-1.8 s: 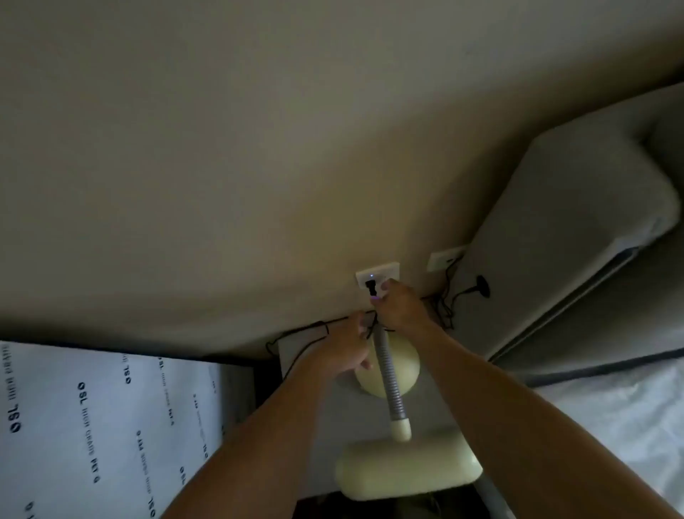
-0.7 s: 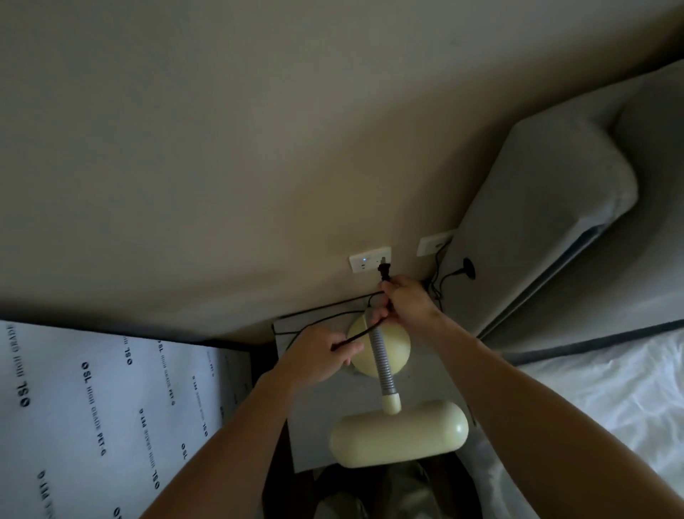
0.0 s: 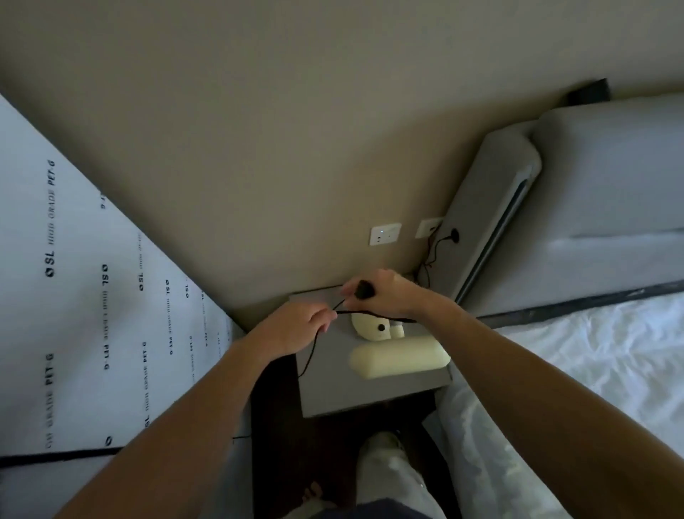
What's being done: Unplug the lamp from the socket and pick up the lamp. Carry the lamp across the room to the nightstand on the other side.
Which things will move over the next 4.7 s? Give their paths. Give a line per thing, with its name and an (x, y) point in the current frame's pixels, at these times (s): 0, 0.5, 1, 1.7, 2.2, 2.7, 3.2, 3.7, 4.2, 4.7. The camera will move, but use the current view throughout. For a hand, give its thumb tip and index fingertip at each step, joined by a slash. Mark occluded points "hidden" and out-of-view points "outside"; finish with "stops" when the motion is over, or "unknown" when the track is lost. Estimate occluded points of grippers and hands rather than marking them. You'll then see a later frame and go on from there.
cream gooseneck desk lamp: (392, 332) (392, 332) (392, 332) (392, 332) (392, 332) (392, 332) (378, 306) (395, 310) (407, 268) (514, 199)
black power cord with plug: (364, 290) (404, 287) (482, 367) (603, 262) (461, 241) (409, 299) (384, 300) (404, 309) (427, 263) (578, 207)
left hand: (331, 311)/(322, 332) (310, 343)/(294, 361) (271, 397)/(262, 415) (496, 364)/(494, 358) (352, 241)/(363, 249) (335, 282)/(338, 278) (342, 288)/(342, 281) (361, 305)/(365, 277) (364, 271)/(372, 270) (406, 221)/(420, 220)
right hand: (343, 301)/(347, 301) (368, 300)/(365, 306) (459, 398)/(468, 419) (600, 266)/(579, 237) (466, 242)/(442, 230) (399, 302)/(407, 305) (368, 302)/(385, 303) (394, 316)/(401, 311) (408, 279)/(415, 270) (539, 239)/(559, 232)

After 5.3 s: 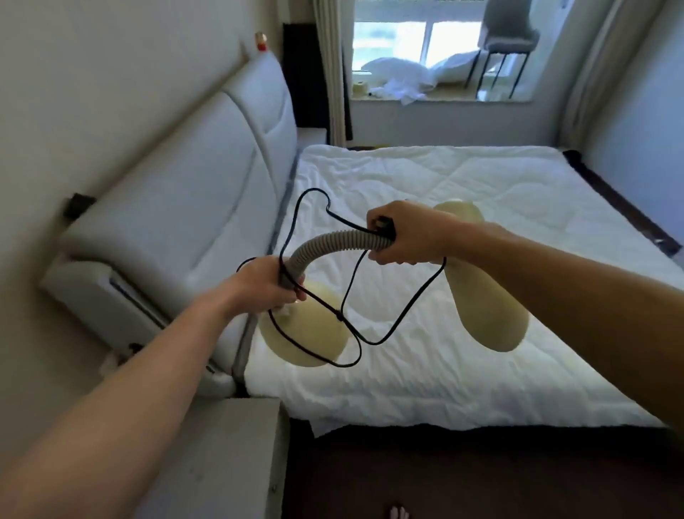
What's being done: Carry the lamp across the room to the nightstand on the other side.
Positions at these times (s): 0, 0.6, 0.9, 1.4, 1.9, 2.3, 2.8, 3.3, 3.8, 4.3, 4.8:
cream gooseneck desk lamp: (347, 241) outside outside outside outside outside outside outside outside outside outside
black power cord with plug: (384, 227) outside outside outside outside outside outside outside outside outside outside
left hand: (292, 300)/(299, 291) (665, 320)/(678, 310) outside outside outside outside outside outside outside outside outside
right hand: (376, 253)/(381, 244) outside outside outside outside outside outside outside outside outside outside

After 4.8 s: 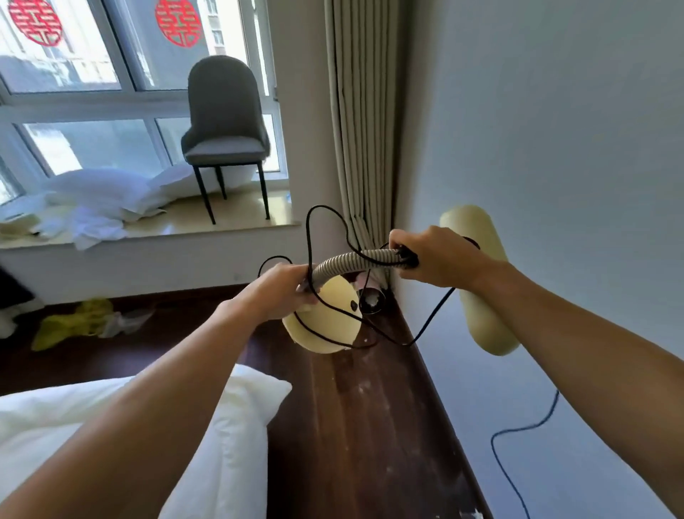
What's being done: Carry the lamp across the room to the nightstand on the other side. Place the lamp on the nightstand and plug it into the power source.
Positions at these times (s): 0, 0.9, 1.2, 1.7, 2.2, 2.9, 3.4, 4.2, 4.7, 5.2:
cream gooseneck desk lamp: (366, 259) (228, 165) (173, 164) (28, 176) outside outside outside outside outside outside
black power cord with plug: (407, 257) (245, 149) (188, 149) (49, 155) outside outside outside outside outside outside
left hand: (314, 306)/(315, 293) (206, 183)/(205, 175) (153, 181)/(152, 176) (21, 189)/(18, 181) outside outside outside outside outside outside
right hand: (399, 265)/(398, 248) (241, 152)/(238, 145) (185, 150)/(183, 144) (50, 157)/(42, 152) outside outside outside outside outside outside

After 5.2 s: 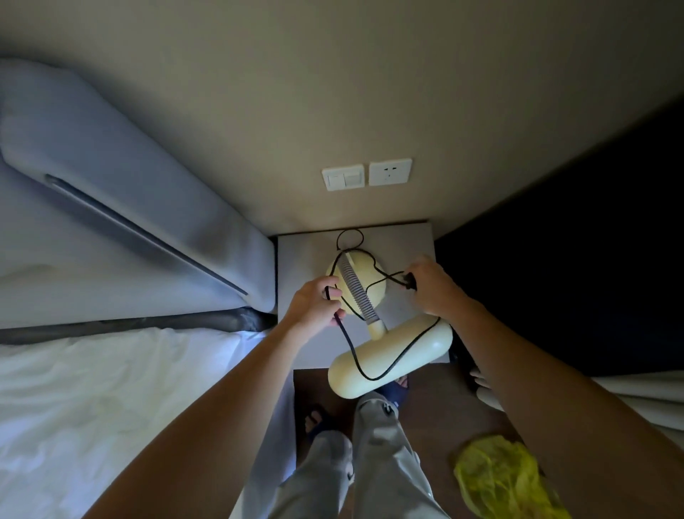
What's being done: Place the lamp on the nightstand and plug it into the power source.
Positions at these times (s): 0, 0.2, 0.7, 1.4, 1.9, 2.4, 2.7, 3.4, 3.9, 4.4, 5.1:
black power cord with plug: (409, 281) (451, 295) (495, 383) (473, 405) (334, 423) (285, 312) (418, 166) (493, 74) (440, 125) (392, 175) (393, 177)
left hand: (332, 304)/(336, 281) (354, 310)/(354, 272) (408, 371)/(405, 335) (426, 377)/(438, 372) (281, 353)/(290, 356) (144, 266)/(171, 260) (173, 156)/(187, 168) (303, 148)/(303, 133) (378, 188)/(378, 203) (384, 186)/(390, 194) (398, 193)/(399, 179)
right hand: (420, 293)/(409, 281) (457, 305)/(452, 290) (509, 401)/(499, 357) (480, 418)/(478, 410) (335, 450)/(330, 451) (255, 321)/(273, 327) (390, 141)/(379, 185) (466, 84)/(472, 81) (440, 107)/(420, 118) (384, 185)/(384, 188) (389, 178)/(383, 186)

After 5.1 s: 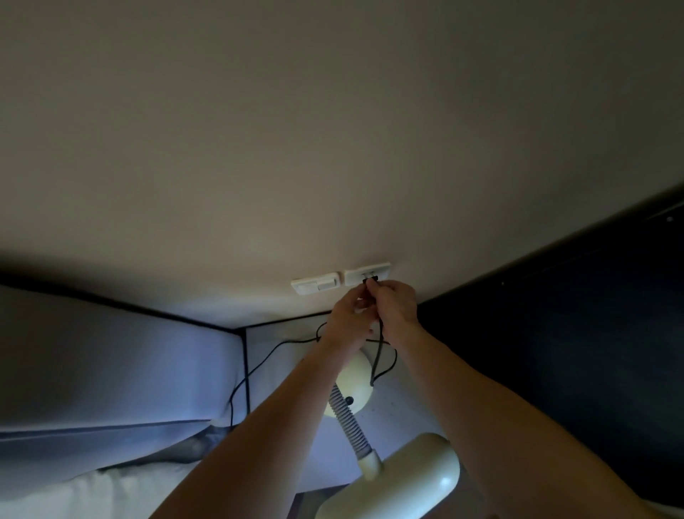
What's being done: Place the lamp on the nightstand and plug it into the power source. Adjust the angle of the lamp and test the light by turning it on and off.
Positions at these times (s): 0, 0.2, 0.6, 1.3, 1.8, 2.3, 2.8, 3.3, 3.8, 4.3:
cream gooseneck desk lamp: (351, 428) (351, 428) (351, 428) (350, 416) (326, 424) (338, 400) (332, 410) (326, 396) (315, 371) (315, 375)
left hand: (379, 307)/(378, 287) (376, 309)/(377, 286) (372, 304)/(379, 277) (306, 405)/(317, 381) (273, 475)/(282, 457) (287, 442)/(296, 436) (340, 420)/(332, 398) (334, 424)/(333, 399) stops
right hand: (366, 283)/(361, 292) (366, 284)/(360, 292) (364, 281)/(361, 287) (335, 431)/(345, 413) (313, 426)/(321, 415) (318, 417)/(323, 390) outside/(331, 517) (342, 518)/(329, 509) (324, 497)/(297, 481) outside

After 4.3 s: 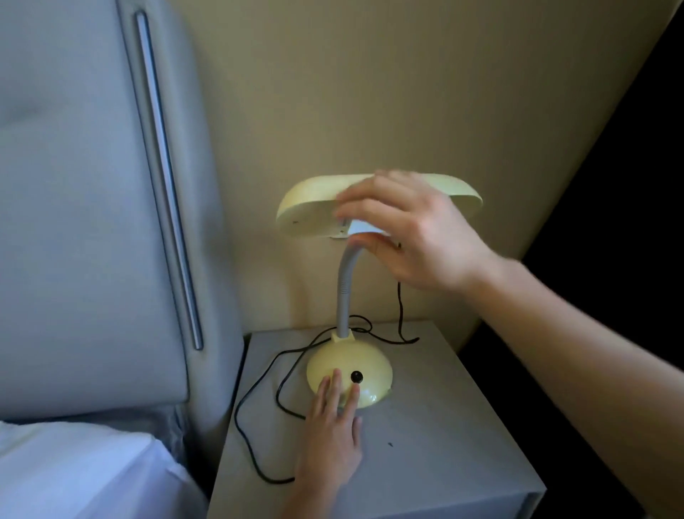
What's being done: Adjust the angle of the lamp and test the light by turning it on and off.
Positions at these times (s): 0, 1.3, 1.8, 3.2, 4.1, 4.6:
right hand: (354, 224)/(348, 206) (352, 412)/(355, 368) (357, 415)/(356, 378) (364, 413)/(357, 372) (360, 411)/(355, 368) (358, 430)/(356, 390)

